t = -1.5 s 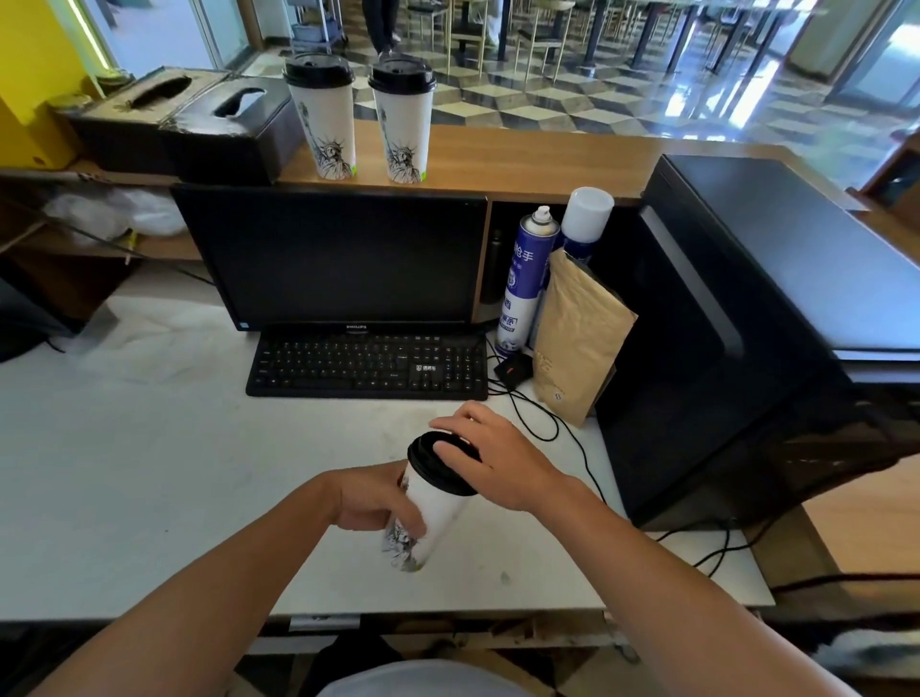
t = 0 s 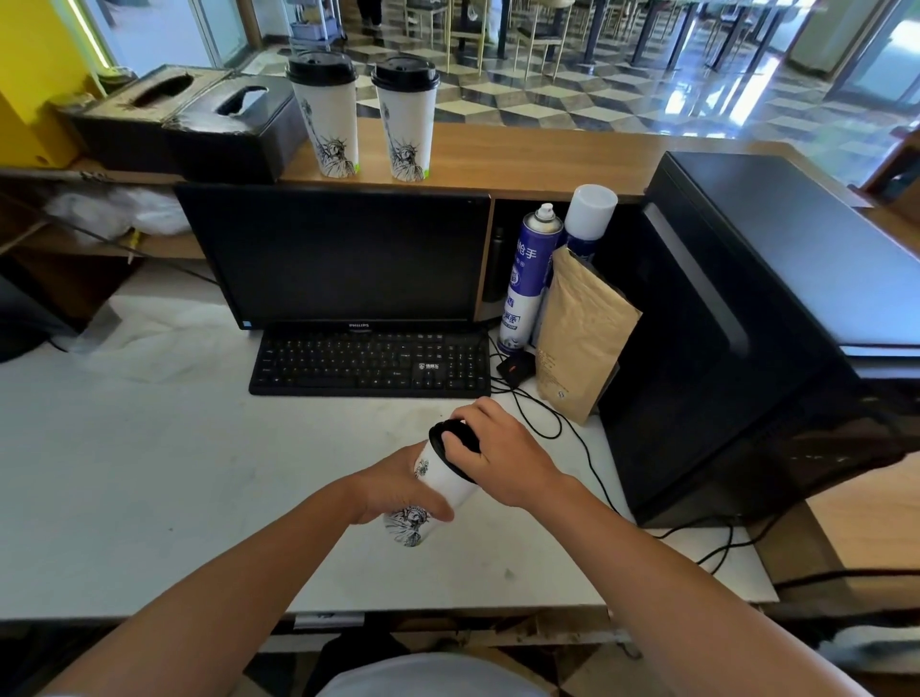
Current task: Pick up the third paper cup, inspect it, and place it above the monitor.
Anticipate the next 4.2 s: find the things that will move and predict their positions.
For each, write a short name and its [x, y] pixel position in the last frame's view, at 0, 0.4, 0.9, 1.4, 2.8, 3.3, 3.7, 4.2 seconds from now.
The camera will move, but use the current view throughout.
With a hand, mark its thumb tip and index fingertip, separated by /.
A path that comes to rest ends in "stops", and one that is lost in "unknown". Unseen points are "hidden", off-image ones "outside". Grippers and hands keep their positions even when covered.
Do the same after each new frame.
white printed paper cup with black lid: [434, 484] [444, 457] [431, 475] [424, 481] [420, 463] [418, 472] [412, 466] [398, 523]
left hand: [454, 519]/[461, 466] [453, 492]/[445, 425] [403, 448]/[427, 448] [387, 459]/[407, 452] [387, 450]/[399, 425] [380, 451]/[382, 463] [375, 444]/[387, 451] [399, 482]/[409, 504]
right hand: [446, 432]/[453, 428] [471, 438]/[457, 439] [467, 457]/[449, 460] [463, 463]/[443, 463] [448, 451]/[445, 438] [453, 463]/[442, 456] [447, 452]/[430, 452] [403, 567]/[394, 493]

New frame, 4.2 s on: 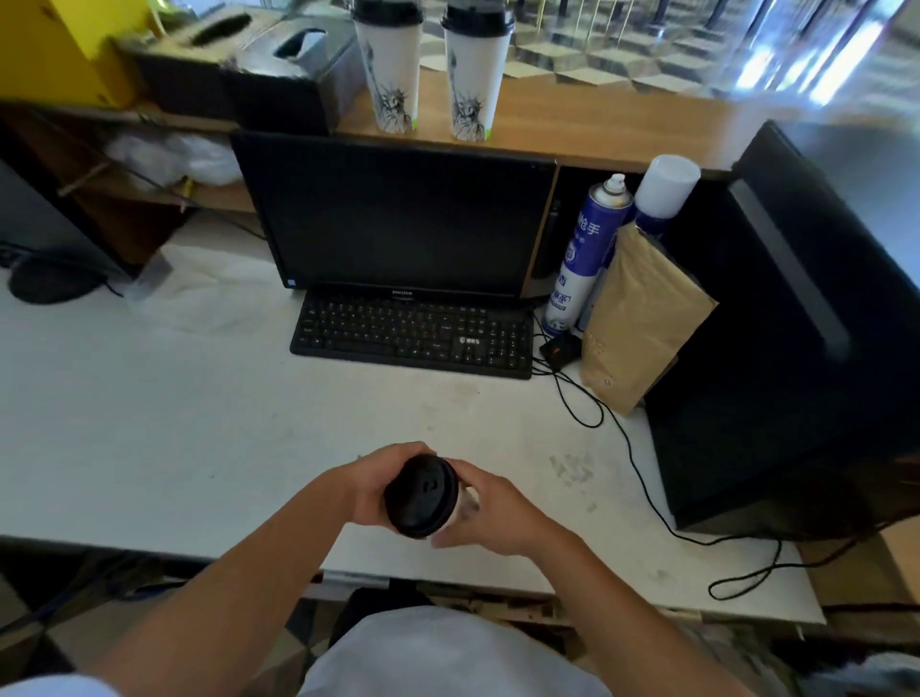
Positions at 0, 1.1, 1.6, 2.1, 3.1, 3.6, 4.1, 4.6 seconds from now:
white printed paper cup with black lid: [433, 497] [506, 335] [489, 385] [451, 346] [470, 396] [482, 364] [513, 227] [550, 100]
left hand: [436, 457]/[443, 479] [403, 525]/[347, 467] [403, 527]/[348, 466] [404, 528]/[350, 466] [472, 433]/[456, 381] [459, 385]/[473, 350] [484, 249]/[491, 208] [529, 116]/[534, 85]
right hand: [436, 543]/[430, 467] [506, 371]/[467, 324] [493, 423]/[473, 390] [421, 379]/[456, 313] [436, 407]/[486, 364] [495, 386]/[509, 345] [527, 249]/[537, 209] [561, 111]/[572, 87]

